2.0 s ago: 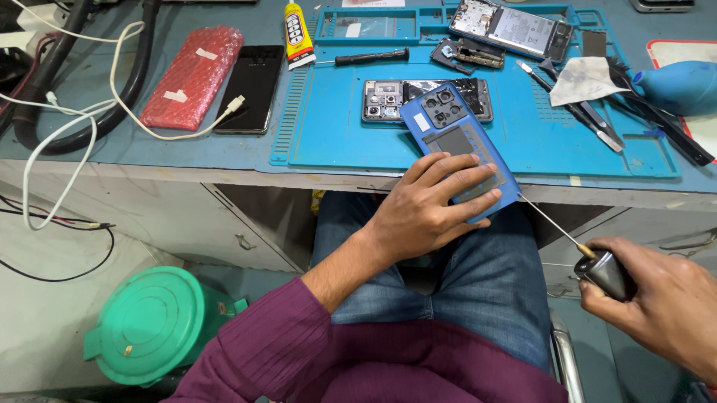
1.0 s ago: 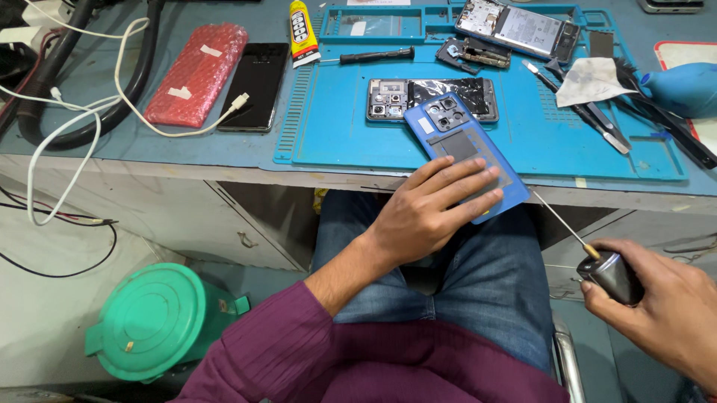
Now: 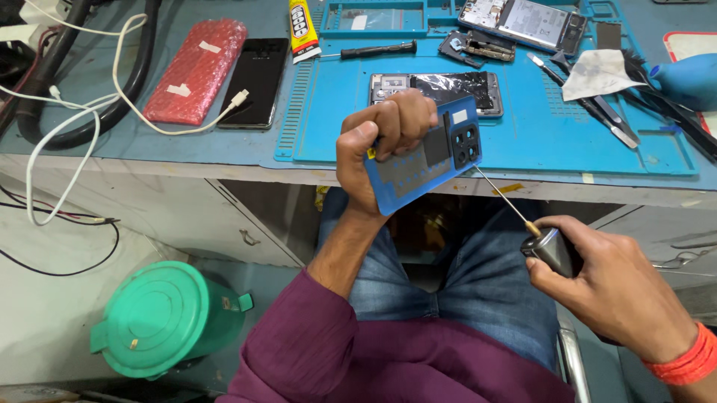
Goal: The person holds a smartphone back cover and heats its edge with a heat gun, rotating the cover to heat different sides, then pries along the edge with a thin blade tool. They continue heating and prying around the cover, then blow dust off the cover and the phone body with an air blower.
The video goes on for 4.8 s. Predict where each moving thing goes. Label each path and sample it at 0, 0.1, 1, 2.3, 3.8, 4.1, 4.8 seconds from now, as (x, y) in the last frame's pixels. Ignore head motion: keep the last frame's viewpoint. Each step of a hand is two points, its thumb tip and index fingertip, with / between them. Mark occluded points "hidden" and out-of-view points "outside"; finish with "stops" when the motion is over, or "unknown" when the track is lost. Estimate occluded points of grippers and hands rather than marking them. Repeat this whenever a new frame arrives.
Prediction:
blue smartphone back cover: (423, 154) (426, 156) (431, 156) (435, 154) (465, 133) stops
dark handheld rotary tool with thin metal rod: (551, 251) (550, 249) (552, 252) (562, 237) (609, 229) (610, 224) (597, 218)
left hand: (370, 128)/(374, 153) (375, 132)/(378, 152) (384, 136)/(382, 152) (412, 133)/(418, 75) (443, 131)/(450, 95) (445, 128)/(453, 94) (447, 126)/(453, 94)
right hand: (528, 261)/(537, 225) (525, 258)/(536, 228) (524, 260)/(533, 228) (538, 255)/(544, 219) (586, 247)/(589, 207) (589, 243)/(587, 203) (583, 239)/(577, 202)

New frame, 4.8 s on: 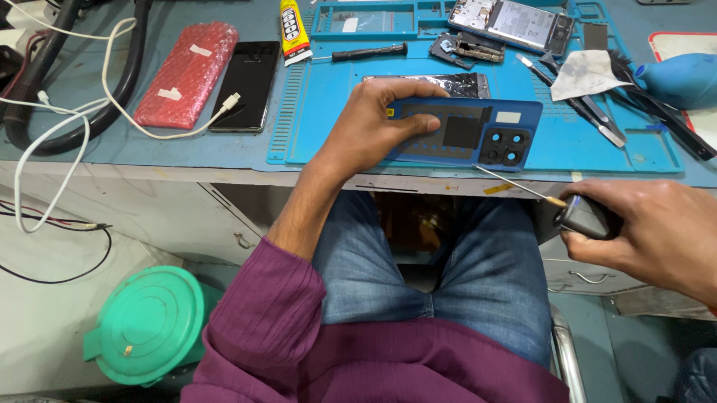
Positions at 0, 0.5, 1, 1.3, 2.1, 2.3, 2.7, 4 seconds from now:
dark handheld rotary tool with thin metal rod: (588, 216) (593, 214) (603, 213) (602, 214) (599, 213) (600, 213) (603, 213) (599, 221)

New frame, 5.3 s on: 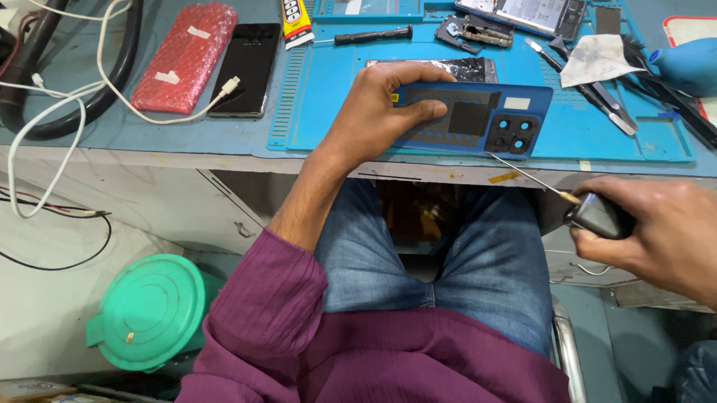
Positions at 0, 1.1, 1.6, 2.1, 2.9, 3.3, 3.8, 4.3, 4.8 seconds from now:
dark handheld rotary tool with thin metal rod: (599, 216) (584, 241) (559, 251) (571, 251) (564, 243) (572, 239) (568, 239) (599, 235) (598, 235)
left hand: (444, 111)/(450, 77) (443, 121)/(441, 92) (440, 123)/(442, 95) (443, 123)/(443, 94) (445, 122)/(443, 94) (444, 123)/(443, 94) (442, 122)/(443, 92) stops
right hand: (578, 234)/(579, 193) (560, 250)/(576, 217) (537, 259)/(555, 227) (544, 259)/(563, 224) (533, 248)/(557, 217) (538, 244)/(564, 214) (545, 250)/(566, 220) (570, 243)/(592, 214) (569, 244)/(591, 217)

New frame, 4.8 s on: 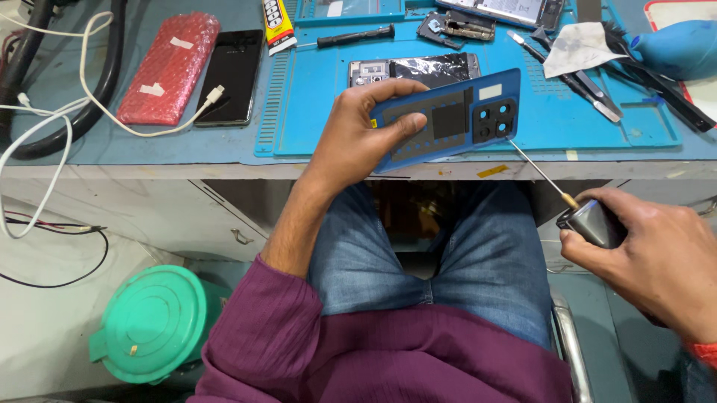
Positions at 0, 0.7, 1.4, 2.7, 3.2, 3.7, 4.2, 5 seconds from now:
blue smartphone back cover: (444, 121) (438, 162) (439, 164) (439, 166) (440, 166) (439, 167) (440, 167) (431, 139)
dark handheld rotary tool with thin metal rod: (593, 223) (609, 242) (570, 229) (580, 229) (582, 229) (574, 231) (570, 231) (609, 235)
left hand: (424, 121)/(424, 90) (421, 147)/(430, 126) (425, 150)/(434, 128) (428, 152)/(437, 127) (428, 150)/(437, 126) (428, 152)/(437, 127) (428, 151)/(437, 127) (405, 132)/(409, 45)
right hand: (564, 234)/(584, 206) (585, 256)/(598, 225) (545, 239)/(566, 206) (553, 239)/(573, 207) (555, 241)/(574, 210) (544, 239)/(570, 209) (543, 242)/(563, 208) (580, 240)/(599, 209)

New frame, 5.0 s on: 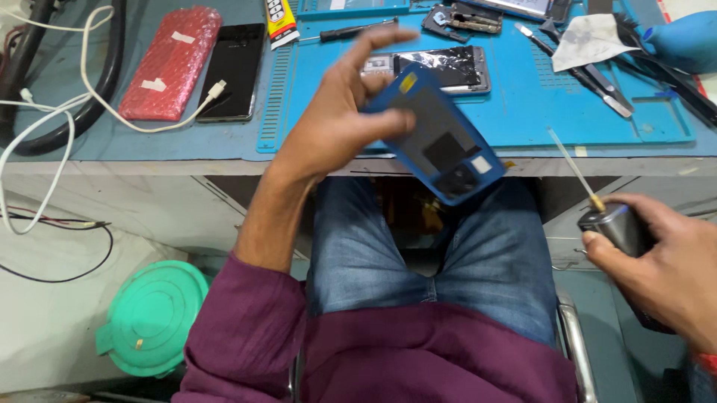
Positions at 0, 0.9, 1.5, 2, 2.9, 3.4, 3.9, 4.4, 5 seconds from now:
blue smartphone back cover: (435, 134) (486, 84) stops
dark handheld rotary tool with thin metal rod: (616, 233) (576, 240) (577, 244) (582, 240) (582, 225) (584, 231) (584, 230) (569, 240) (552, 248)
left hand: (409, 128)/(413, 38) (504, 25)/outside (499, 30)/outside (499, 29)/(489, 14) (503, 29)/(497, 7) (502, 32)/(494, 24) (504, 31)/(493, 28) (505, 28)/(483, 28) (505, 28)/(493, 22)
right hand: (587, 237)/(606, 206) (552, 254)/(565, 214) (555, 258)/(566, 219) (556, 254)/(570, 214) (562, 235)/(571, 197) (562, 247)/(569, 202) (562, 243)/(574, 203) (542, 250)/(558, 215) (527, 257)/(542, 221)

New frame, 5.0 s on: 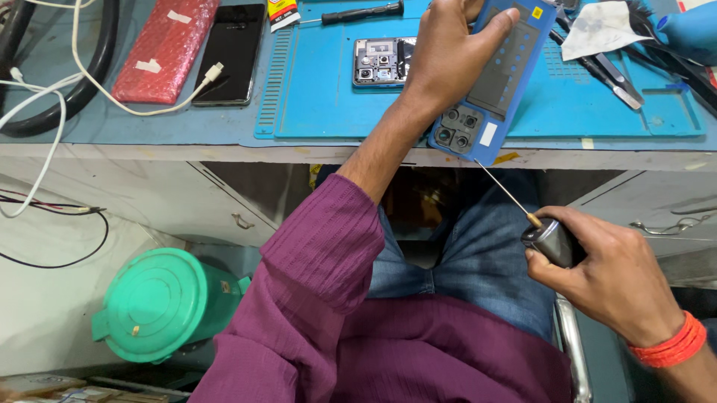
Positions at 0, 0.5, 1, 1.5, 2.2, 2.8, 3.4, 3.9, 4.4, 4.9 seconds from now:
blue smartphone back cover: (492, 76) (492, 76) (491, 75) (491, 76) (492, 74) (491, 75) (521, 138) (453, 210) (400, 82) (412, 148)
dark handheld rotary tool with thin metal rod: (552, 242) (557, 243) (558, 241) (571, 230) (574, 230) (568, 236) (637, 229) (644, 220) (591, 178) (581, 143)
left hand: (513, 14)/(501, 8) (512, 14)/(500, 10) (510, 15)/(496, 20) (511, 13)/(500, 10) (510, 15)/(502, 21) (508, 16)/(501, 23) (452, 159)/(438, 160) (436, 237)/(422, 248) (379, 82)/(347, 51) (424, 92)/(421, 59)
right hand: (528, 250)/(543, 215) (531, 250)/(546, 215) (533, 250)/(549, 214) (546, 243)/(563, 203) (548, 242)/(567, 207) (545, 247)/(559, 209) (602, 240)/(623, 207) (611, 227)/(632, 196) (555, 190)/(578, 146) (545, 156)/(569, 114)

